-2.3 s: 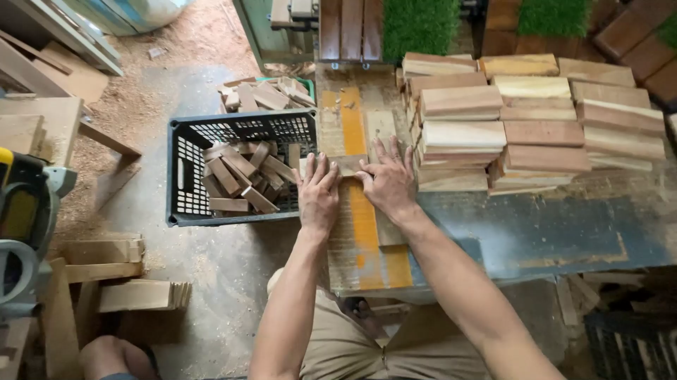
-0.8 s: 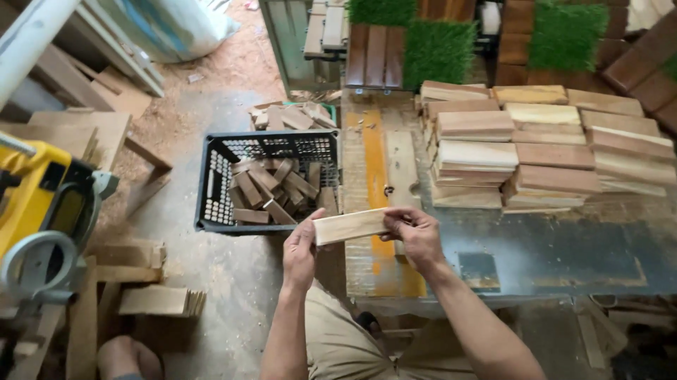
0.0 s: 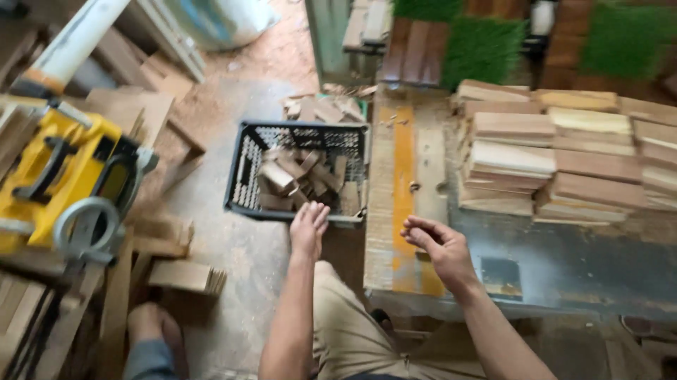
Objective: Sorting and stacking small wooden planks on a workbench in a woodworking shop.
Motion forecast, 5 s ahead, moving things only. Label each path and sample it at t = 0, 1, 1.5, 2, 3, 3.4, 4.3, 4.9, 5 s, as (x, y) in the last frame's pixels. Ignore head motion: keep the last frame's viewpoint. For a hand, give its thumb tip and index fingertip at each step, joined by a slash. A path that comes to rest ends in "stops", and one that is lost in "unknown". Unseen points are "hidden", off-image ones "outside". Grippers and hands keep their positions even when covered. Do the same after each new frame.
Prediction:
reddish-brown wooden plank: (599, 191) (595, 206) (582, 201) (501, 213) (389, 219) (388, 194) (390, 144) (387, 169) (384, 193)
left hand: (314, 204)/(308, 204) (584, 231)/(573, 195) (558, 221)/(550, 194) (470, 223)/(464, 207) (385, 232)/(379, 215) (386, 201)/(378, 187) (386, 151)/(379, 141) (398, 175)/(386, 174) (397, 193)/(381, 190)
right hand: (412, 230)/(410, 216) (616, 233)/(646, 217) (606, 223)/(628, 207) (525, 234)/(545, 221) (398, 230)/(407, 216) (395, 204)/(405, 191) (400, 151)/(403, 139) (393, 207)/(406, 175) (389, 219)/(404, 186)

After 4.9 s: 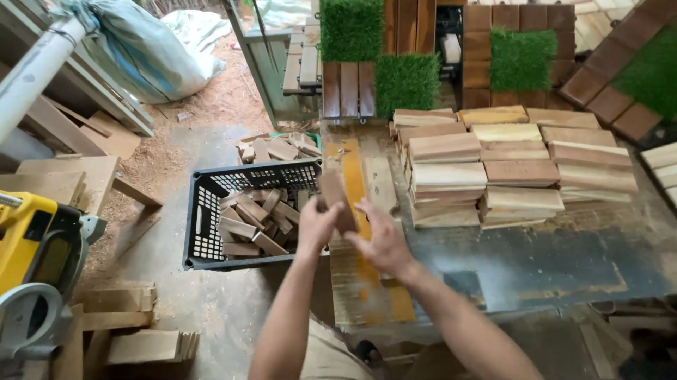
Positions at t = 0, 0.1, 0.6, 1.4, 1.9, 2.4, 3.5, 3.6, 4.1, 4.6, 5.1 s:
reddish-brown wooden plank: (337, 202) (338, 225) (343, 265) (343, 220) (341, 195) (339, 178) (361, 218) (360, 220) (358, 230) (321, 219) hidden
left hand: (347, 207)/(337, 207) (347, 225)/(334, 223) (329, 274)/(323, 259) (338, 227)/(331, 215) (336, 201)/(329, 190) (323, 188)/(321, 173) (327, 247)/(317, 211) (334, 250)/(323, 216) (314, 234)/(321, 228) (291, 237)/(288, 227) (336, 227)/(334, 218)
right hand: (346, 239)/(353, 206) (344, 252)/(353, 217) (357, 276)/(359, 259) (352, 227)/(353, 212) (351, 199)/(350, 185) (346, 182)/(347, 167) (392, 217)/(391, 201) (393, 218)/(393, 200) (393, 230)/(391, 220) (384, 228)/(382, 213) (435, 226)/(430, 215)

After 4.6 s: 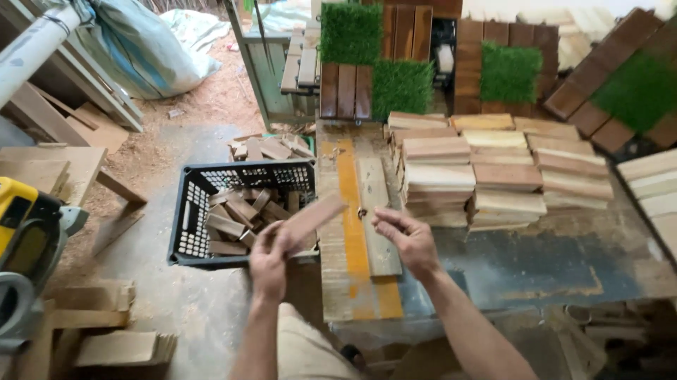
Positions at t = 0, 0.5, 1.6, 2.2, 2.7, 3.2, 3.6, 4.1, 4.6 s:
reddish-brown wooden plank: (311, 220) hidden (245, 206) stops
pale cream wooden plank: (440, 176) (440, 176) (379, 210) (337, 270) (335, 238) (335, 222) (334, 219) (334, 214) (331, 193)
left hand: (282, 232)/(280, 222) (327, 223)/(326, 215) (353, 217)/(335, 199) (330, 297)/(318, 264) (331, 251)/(324, 231) (333, 230)/(325, 215) (333, 227)/(325, 214) (332, 223)/(324, 208) (330, 200)/(321, 188)
right hand: (376, 224)/(374, 209) (425, 225)/(420, 215) (405, 221)/(419, 194) (351, 284)/(353, 262) (355, 246)/(350, 229) (349, 231)/(350, 217) (350, 228)/(349, 214) (349, 223)/(348, 209) (345, 201)/(344, 189)

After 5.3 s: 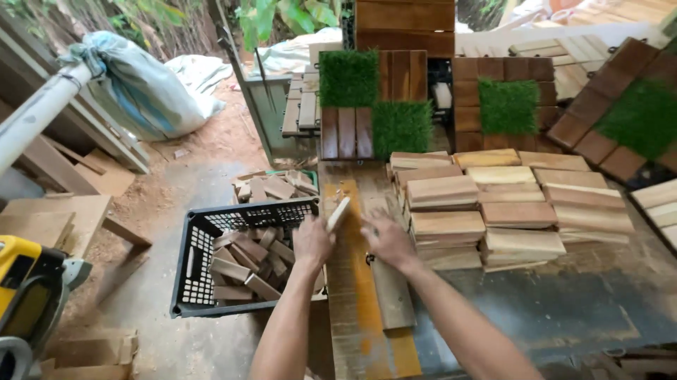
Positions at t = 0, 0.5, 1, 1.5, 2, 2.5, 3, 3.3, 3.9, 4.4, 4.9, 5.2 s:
pale cream wooden plank: (337, 215) (340, 304) (338, 319) (343, 300) (342, 268) (341, 255) (338, 225) (335, 212) (341, 257) (350, 268) (353, 288) (330, 301)
left hand: (333, 235)/(326, 229) (332, 301)/(322, 297) (314, 311)/(315, 309) (337, 320)/(329, 297) (337, 279)/(330, 264) (335, 266)/(328, 251) (331, 234)/(324, 221) (326, 224)/(322, 211) (294, 269)/(300, 251) (312, 282)/(311, 266) (309, 313)/(307, 282) (289, 317)/(291, 299)
right hand: (361, 229)/(358, 215) (358, 329)/(356, 302) (365, 332)/(358, 312) (368, 312)/(359, 290) (357, 277)/(356, 261) (355, 263)/(353, 248) (349, 229)/(347, 217) (349, 216)/(345, 205) (371, 268)/(369, 243) (404, 247)/(388, 238) (381, 298)/(373, 279) (353, 312)/(345, 301)

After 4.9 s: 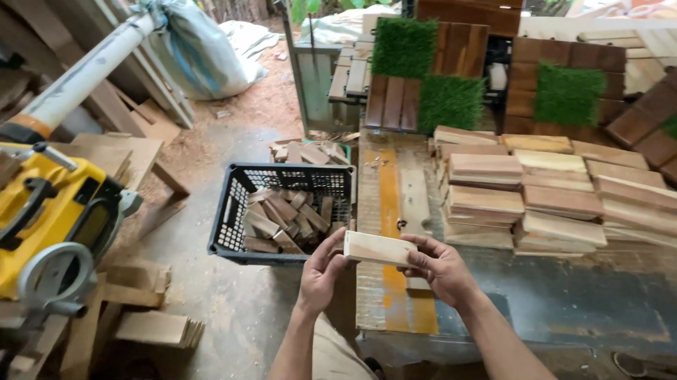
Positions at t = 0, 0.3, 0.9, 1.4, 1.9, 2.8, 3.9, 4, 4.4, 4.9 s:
pale cream wooden plank: (380, 249) (358, 258) (315, 255) (277, 216) stops
beige wooden plank: (564, 229) (564, 229) (564, 229) (564, 229) (564, 229) (490, 273) (373, 261) (373, 261) (371, 254) (371, 254)
tan wooden plank: (486, 201) (486, 201) (486, 201) (486, 201) (486, 201) (486, 201) (486, 201) (486, 201) (462, 238) (495, 264)
dark pinkish wooden plank: hidden hidden hidden hidden hidden (460, 209) (460, 209) (460, 209) (460, 216) (474, 239)
left hand: (343, 256)/(343, 230) (326, 253)/(329, 239) (292, 280)/(284, 264) (352, 244)/(344, 233) (539, 252)/(516, 217) (465, 286)/(459, 264) (368, 277)/(360, 254) (368, 275)/(358, 253) (364, 267)/(356, 246) (375, 265)/(359, 244)
right hand: (411, 255)/(403, 239) (381, 265)/(373, 256) (362, 255)/(360, 239) (441, 260)/(438, 245) (579, 249)/(609, 236) (522, 293)/(530, 283) (393, 268)/(397, 260) (426, 245)/(434, 226) (463, 253)/(463, 219) (471, 266)/(475, 230)

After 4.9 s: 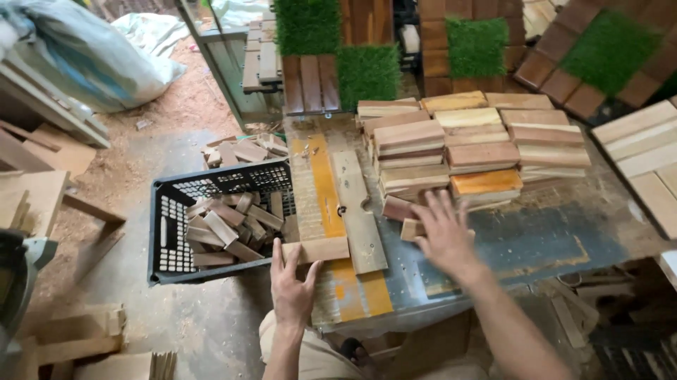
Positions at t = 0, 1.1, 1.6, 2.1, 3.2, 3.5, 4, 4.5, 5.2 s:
beige wooden plank: (315, 250) (313, 222) (309, 201) (304, 173) (320, 265) (318, 238) (314, 214) (310, 175) (282, 261)
left hand: (319, 263)/(299, 244) (318, 232)/(299, 219) (314, 210)/(296, 198) (307, 190)/(294, 183) (323, 281)/(318, 260) (323, 248)/(316, 233) (319, 223)/(310, 210) (312, 189)/(305, 172) (257, 265)/(259, 252)
right hand: (412, 241)/(409, 205) (325, 229)/(334, 216) (322, 207)/(328, 196) (323, 196)/(325, 170) (338, 275)/(330, 254) (330, 246)/(330, 229) (324, 221)/(323, 205) (315, 179)/(317, 166) (302, 240)/(302, 233)

